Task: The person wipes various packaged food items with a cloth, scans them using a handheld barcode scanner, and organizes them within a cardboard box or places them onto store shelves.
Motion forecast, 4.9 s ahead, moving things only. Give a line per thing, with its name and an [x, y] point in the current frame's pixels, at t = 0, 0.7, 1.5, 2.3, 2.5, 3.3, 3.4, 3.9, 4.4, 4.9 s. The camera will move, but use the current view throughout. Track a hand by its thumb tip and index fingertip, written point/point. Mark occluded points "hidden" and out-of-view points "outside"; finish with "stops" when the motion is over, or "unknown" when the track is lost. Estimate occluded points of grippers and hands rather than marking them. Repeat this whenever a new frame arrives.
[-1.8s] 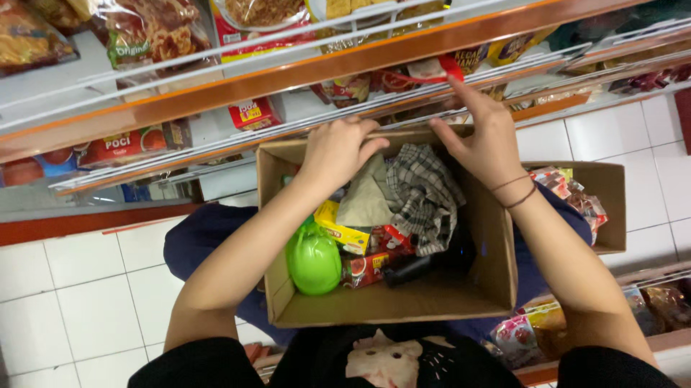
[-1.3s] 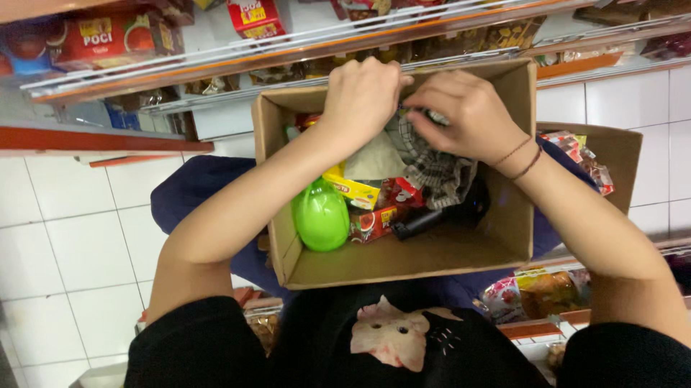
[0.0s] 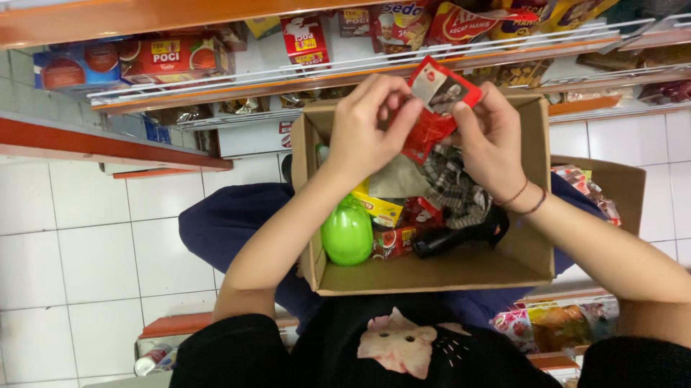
red ABC soy sauce pouch: [436, 106] [411, 93] [361, 43] [370, 32] [371, 41] stops
red ABC soy sauce pouch: [422, 212] [422, 212] [422, 212] [422, 212] [422, 212] [422, 212] [422, 212] [426, 192] [474, 172] [407, 83]
black and white checkered cloth: [456, 186] [456, 186] [456, 186] [456, 186] [456, 186] [415, 142] [372, 135] [344, 137] [367, 142] [367, 142]
beige cloth: [397, 178] [397, 178] [397, 178] [397, 178] [397, 178] [393, 166] [393, 164] [390, 157] hidden hidden
left hand: [419, 102]/[408, 87] [392, 73]/[398, 70] [338, 44]/[341, 25] [351, 42]/[344, 9] [347, 59]/[333, 25] [437, 168]/[437, 167] [400, 166]/[399, 165] [363, 171]/[366, 164] [439, 174]/[446, 158] [363, 83]/[363, 73]
right hand: [457, 105]/[455, 106] [422, 96]/[421, 80] [402, 48]/[388, 27] [404, 42]/[407, 44] [430, 72]/[437, 58] [491, 175]/[487, 168] [466, 191]/[464, 181] [441, 201]/[440, 196] [502, 171]/[493, 160] [420, 101]/[424, 87]

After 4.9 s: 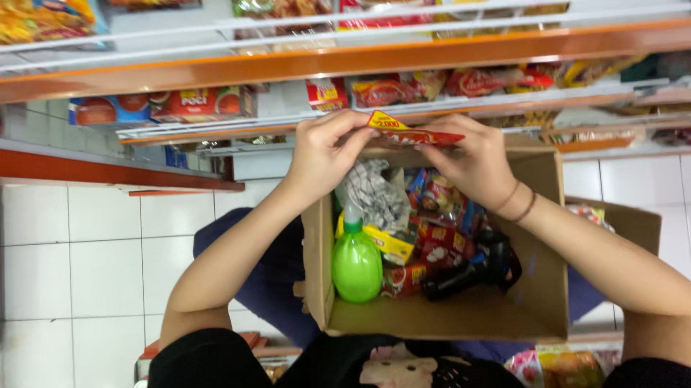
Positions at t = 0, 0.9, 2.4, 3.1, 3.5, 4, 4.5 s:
red ABC soy sauce pouch: [410, 133] [378, 85] [391, 85] stops
dark red Sedaap pouch: [441, 194] [441, 194] [441, 194] [468, 193] [495, 206] [541, 168] [540, 175]
beige cloth: hidden hidden hidden hidden [449, 195] [398, 184] [440, 225]
left hand: [369, 131]/[370, 122] [350, 93]/[349, 87] [462, 197]/[461, 184] [455, 198]/[446, 192] [478, 254]/[481, 243] [409, 221]/[406, 211] [425, 220]/[429, 210]
right hand: [423, 147]/[427, 134] [401, 90]/[413, 95] [559, 184]/[558, 179] [526, 215]/[518, 217] [520, 177]/[482, 178] [597, 168]/[572, 141] [605, 173]/[566, 142]

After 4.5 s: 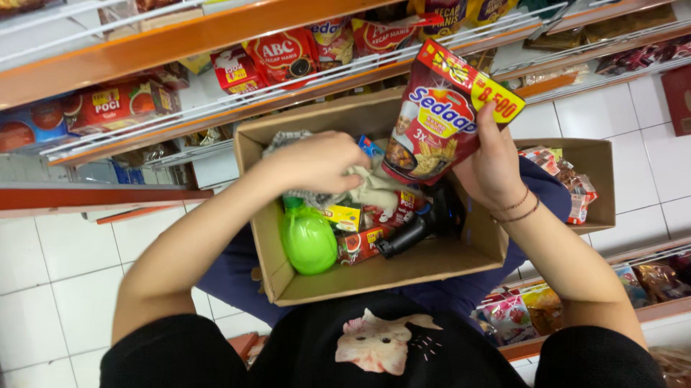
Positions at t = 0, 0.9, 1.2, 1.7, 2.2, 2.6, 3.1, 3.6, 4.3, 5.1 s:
dark red Sedaap pouch: [443, 116] [425, 108] [441, 68] [465, 77] [443, 96] [445, 93] [445, 110] [395, 90] [454, 130] [482, 133]
beige cloth: [369, 185] [392, 39] [448, 95] [441, 100] [425, 155] [349, 155] [387, 134] [461, 104] [432, 80] [396, 181]
left hand: [354, 183]/[359, 174] [404, 117]/[409, 58] [420, 161]/[452, 112] [409, 154]/[444, 114] [382, 196]/[409, 181] [376, 162]/[378, 97] [375, 169]/[391, 145] [440, 198]/[471, 150] [415, 142]/[440, 102] [388, 205]/[398, 154]
right hand: [491, 100]/[459, 78] [467, 90]/[420, 62] [514, 74]/[458, 39] [546, 67]/[497, 11] [534, 73]/[494, 20] [550, 76]/[518, 20] [490, 101]/[420, 78] [485, 117]/[436, 92] [524, 97]/[457, 59] [527, 116]/[497, 101]

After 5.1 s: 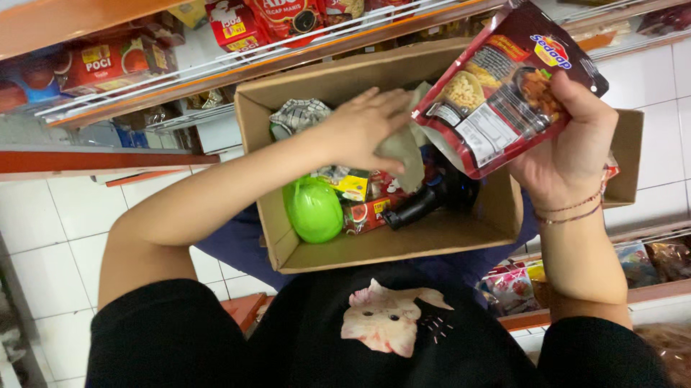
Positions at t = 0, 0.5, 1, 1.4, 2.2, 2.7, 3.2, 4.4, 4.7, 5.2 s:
dark red Sedaap pouch: [507, 92] [481, 98] [440, 11] [457, 21] [498, 46] [488, 59] hidden [479, 88] [450, 74] [502, 86]
black and white checkered cloth: [299, 119] [362, 129] [459, 116] [458, 70] [374, 94] [404, 149] [438, 78] [400, 127] [395, 114] [395, 114]
beige cloth: [405, 145] [432, 106] stops
left hand: [395, 172]/[409, 116] [344, 151]/[359, 125] [473, 173]/[499, 130] [461, 160]/[505, 92] [396, 129]/[399, 84] [416, 190]/[424, 186] [424, 103]/[484, 79] [421, 171]/[424, 85] [442, 121]/[433, 48] [434, 75]/[460, 56]
right hand: [566, 69]/[530, 51] [528, 68]/[485, 58] [563, 81]/[500, 46] [531, 49]/[486, 39] [534, 70]/[509, 9] [549, 47]/[480, 23] [493, 85]/[445, 51] [542, 58]/[479, 39] [481, 128]/[527, 22] [523, 105]/[491, 77]

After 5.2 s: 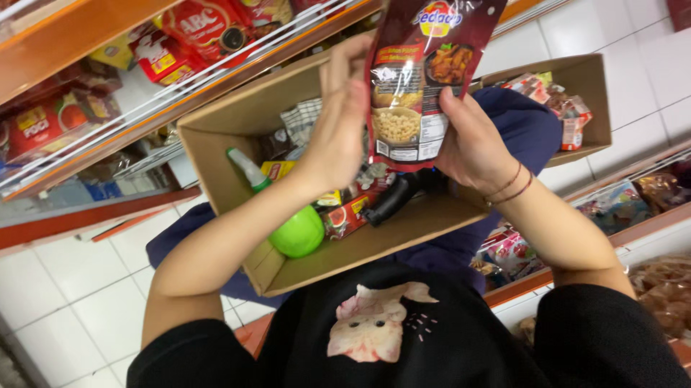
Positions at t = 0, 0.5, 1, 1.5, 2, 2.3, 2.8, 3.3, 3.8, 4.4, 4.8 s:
dark red Sedaap pouch: [423, 78] [451, 76] [426, 62] [357, 82] [356, 88] [357, 87] [380, 82] [323, 86] [351, 58] outside outside
black barcode scanner: [402, 192] [414, 178] [343, 116] [352, 174] [338, 174] [342, 173] [344, 179] [333, 169] [322, 158] stops
left hand: [352, 82]/[376, 58] [394, 213]/[394, 166] [342, 156]/[342, 132] [339, 215]/[332, 174] [322, 218]/[315, 173] [329, 217]/[321, 176] [325, 196]/[334, 168] [368, 202]/[298, 87] [290, 55]/outside [319, 29]/[290, 11] [313, 22]/[296, 0]
right hand: [448, 91]/[416, 70] [485, 91]/[448, 76] [475, 142]/[431, 68] [402, 82]/[370, 70] [392, 87]/[363, 75] [395, 86]/[366, 75] [421, 91]/[394, 67] [362, 147]/[350, 82] [348, 42]/[349, 13] [362, 7]/outside [364, 9]/outside

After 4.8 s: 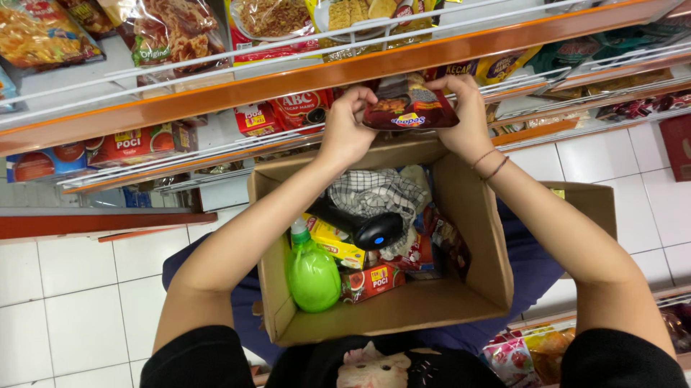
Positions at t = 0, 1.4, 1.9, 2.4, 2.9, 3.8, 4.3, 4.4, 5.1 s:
dark red Sedaap pouch: [408, 105] [412, 89] [402, 89] [398, 92] [408, 85] [403, 90] [401, 97] [401, 97] hidden
left hand: [386, 119]/[377, 102] [401, 101]/[400, 101] [394, 98]/[384, 105] [395, 96]/[381, 108] [397, 104]/[384, 99] [393, 106]/[382, 112] [386, 121]/[370, 134] [384, 130]/[374, 130] [439, 231]/[445, 217]
right hand: [428, 118]/[431, 88] [421, 96]/[422, 84] [414, 95]/[414, 92] [417, 88]/[419, 94] [422, 99]/[429, 94] [423, 94]/[436, 90] [428, 108]/[443, 106] [436, 111]/[449, 107] [466, 208]/[464, 201]

